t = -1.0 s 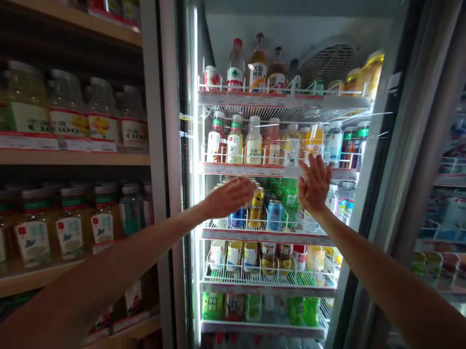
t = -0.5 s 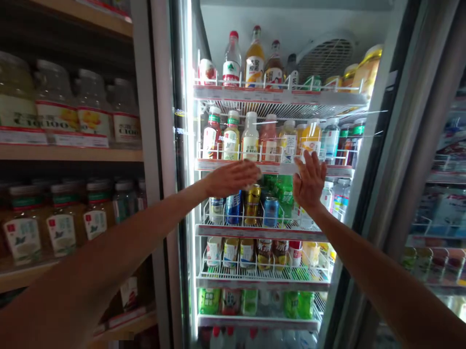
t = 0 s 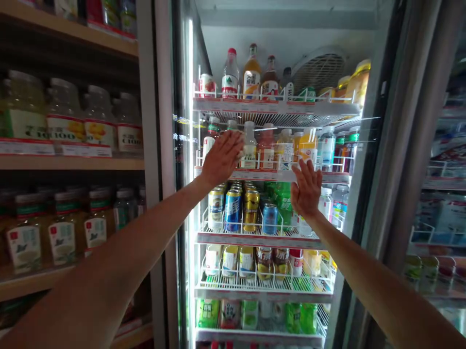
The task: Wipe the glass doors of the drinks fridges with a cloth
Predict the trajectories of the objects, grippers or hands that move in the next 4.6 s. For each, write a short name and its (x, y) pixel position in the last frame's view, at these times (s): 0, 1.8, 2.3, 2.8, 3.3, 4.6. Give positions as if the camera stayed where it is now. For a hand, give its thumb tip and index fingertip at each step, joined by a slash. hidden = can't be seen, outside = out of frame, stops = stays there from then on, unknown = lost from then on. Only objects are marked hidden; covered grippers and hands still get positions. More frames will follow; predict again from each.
beige cleaning cloth: (234, 142) (210, 201) (210, 199) (222, 245) (210, 190) (253, 200)
left hand: (245, 170)/(255, 155) (207, 223)/(216, 210) (211, 231)/(221, 219) (214, 247)/(226, 239) (217, 222)/(226, 209) (247, 214)/(250, 192)
right hand: (293, 184)/(292, 166) (287, 194)/(291, 175) (289, 195)/(292, 176) (289, 197)/(290, 178) (290, 196)/(289, 180) (259, 213)/(256, 195)

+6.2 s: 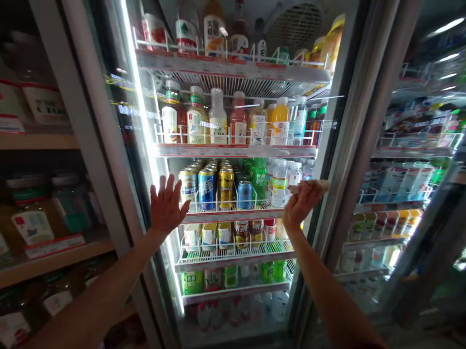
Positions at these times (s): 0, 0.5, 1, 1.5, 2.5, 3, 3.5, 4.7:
beige cleaning cloth: (309, 187) (301, 193) (302, 198) (275, 216) (233, 245) (221, 281) hidden (251, 281)
left hand: (189, 200)/(180, 181) (208, 213)/(200, 198) (208, 214)/(199, 198) (205, 247)/(204, 237) (206, 272)/(200, 267) (199, 289)/(192, 280) (199, 289)/(193, 280) (248, 287)/(250, 278)
right hand: (286, 198)/(295, 182) (280, 207)/(285, 193) (281, 212)/(289, 197) unknown

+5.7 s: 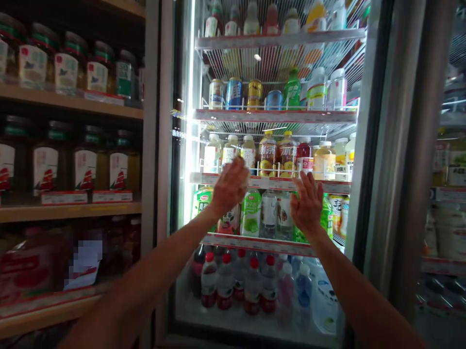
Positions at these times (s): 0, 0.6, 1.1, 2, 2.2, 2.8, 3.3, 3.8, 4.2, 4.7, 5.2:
beige cleaning cloth: (239, 170) (208, 166) (240, 202) (193, 192) (228, 218) (202, 184) (257, 193) (306, 199) (281, 203) (323, 209) (337, 208)
left hand: (246, 185)/(248, 168) (221, 187)/(221, 170) (227, 208)/(236, 195) (209, 218)/(212, 200) (217, 226)/(222, 208) (221, 205)/(221, 187) (251, 204)/(256, 185) (231, 217)/(223, 195) stops
right hand: (291, 195)/(292, 177) (289, 195)/(291, 178) (287, 198)/(289, 181) (285, 209)/(287, 190) (285, 209)/(287, 191) (290, 213)/(292, 195) (284, 216)/(284, 196) (296, 208)/(298, 191) (279, 216)/(276, 199) (308, 219)/(306, 201) (311, 222)/(316, 204)

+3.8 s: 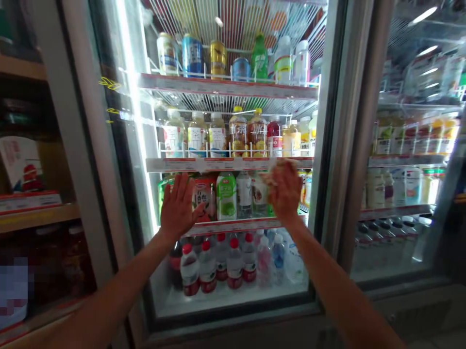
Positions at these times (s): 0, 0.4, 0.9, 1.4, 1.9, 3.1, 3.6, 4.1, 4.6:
beige cleaning cloth: (277, 175) (255, 182) (293, 182) (305, 180) (284, 183) (271, 191) (275, 188) (279, 184) (239, 182)
left hand: (204, 204)/(192, 181) (204, 202)/(192, 180) (203, 202)/(191, 180) (204, 202)/(193, 180) (195, 213)/(188, 194) (193, 215)/(187, 194) (186, 217)/(176, 198) stops
right hand: (269, 185)/(270, 169) (254, 195)/(250, 179) (280, 193)/(278, 177) (283, 196)/(287, 178) (277, 197)/(281, 182) (259, 205)/(263, 188) unknown

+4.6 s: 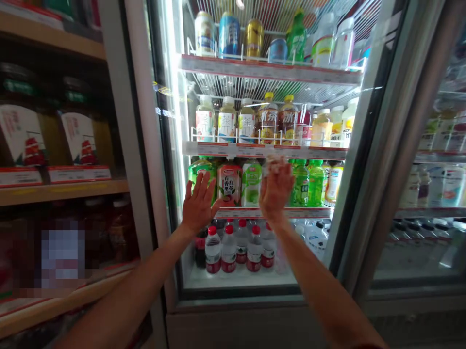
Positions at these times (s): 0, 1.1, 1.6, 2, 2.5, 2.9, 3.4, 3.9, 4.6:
beige cleaning cloth: (276, 168) (285, 175) (317, 172) (306, 173) (291, 175) (251, 181) (258, 174) (233, 180) (240, 201)
left hand: (221, 199)/(217, 179) (209, 204)/(205, 184) (210, 204)/(204, 184) (209, 205)/(204, 184) (209, 205)/(204, 185) (260, 197)/(265, 180) (265, 193)/(265, 183) (236, 193)/(239, 180) (229, 210)/(238, 203)
right hand: (265, 185)/(271, 170) (269, 188)/(272, 172) (293, 185)/(309, 172) unknown

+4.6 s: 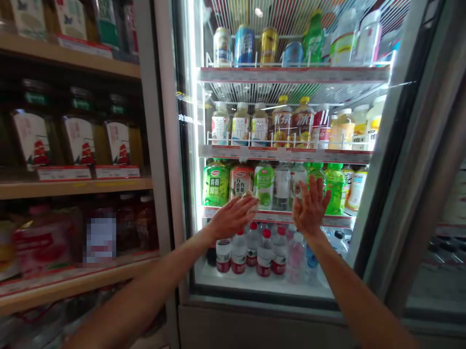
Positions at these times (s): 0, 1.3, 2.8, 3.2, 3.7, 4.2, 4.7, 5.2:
beige cleaning cloth: (248, 202) (195, 165) (277, 163) (292, 172) (327, 177) (330, 187) (343, 201) (341, 198)
left hand: (238, 211)/(246, 204) (217, 183)/(214, 171) (273, 183)/(282, 162) (242, 187)/(236, 162) (242, 186)/(237, 162) (237, 192)/(235, 169) (234, 212)/(232, 191) (240, 217)/(239, 198)
right hand: (294, 198)/(299, 181) (296, 200)/(299, 183) (283, 189)/(290, 167) (295, 178)/(296, 162) (317, 186)/(320, 168) (322, 196)/(332, 178) (317, 204)/(335, 185) (323, 205)/(343, 190)

